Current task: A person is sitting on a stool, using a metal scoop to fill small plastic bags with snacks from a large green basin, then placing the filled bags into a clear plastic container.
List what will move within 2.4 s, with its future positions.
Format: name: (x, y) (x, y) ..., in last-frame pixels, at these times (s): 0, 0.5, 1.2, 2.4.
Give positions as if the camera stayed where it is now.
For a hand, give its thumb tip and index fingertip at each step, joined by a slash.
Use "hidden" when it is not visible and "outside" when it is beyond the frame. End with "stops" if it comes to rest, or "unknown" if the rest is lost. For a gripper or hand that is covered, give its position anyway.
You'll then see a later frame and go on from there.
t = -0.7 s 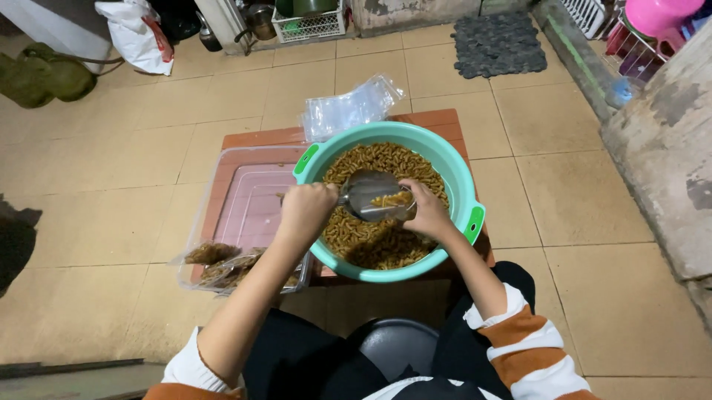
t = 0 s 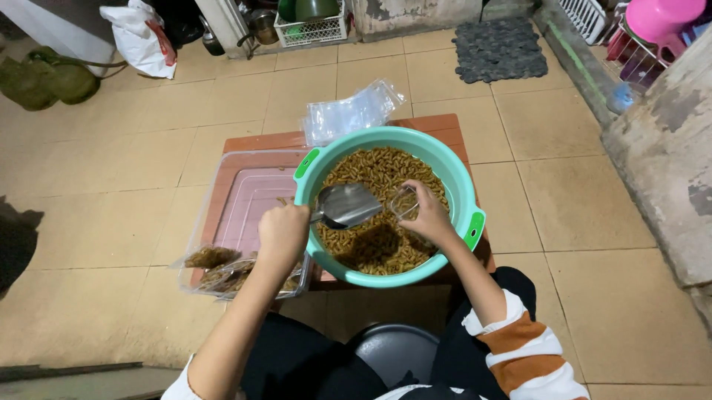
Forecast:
metal scoop: (347, 206) (369, 225) (351, 195) (357, 192)
left hand: (293, 220)/(299, 226) (342, 240)/(348, 244) (308, 223)/(313, 221) (304, 212)/(310, 216)

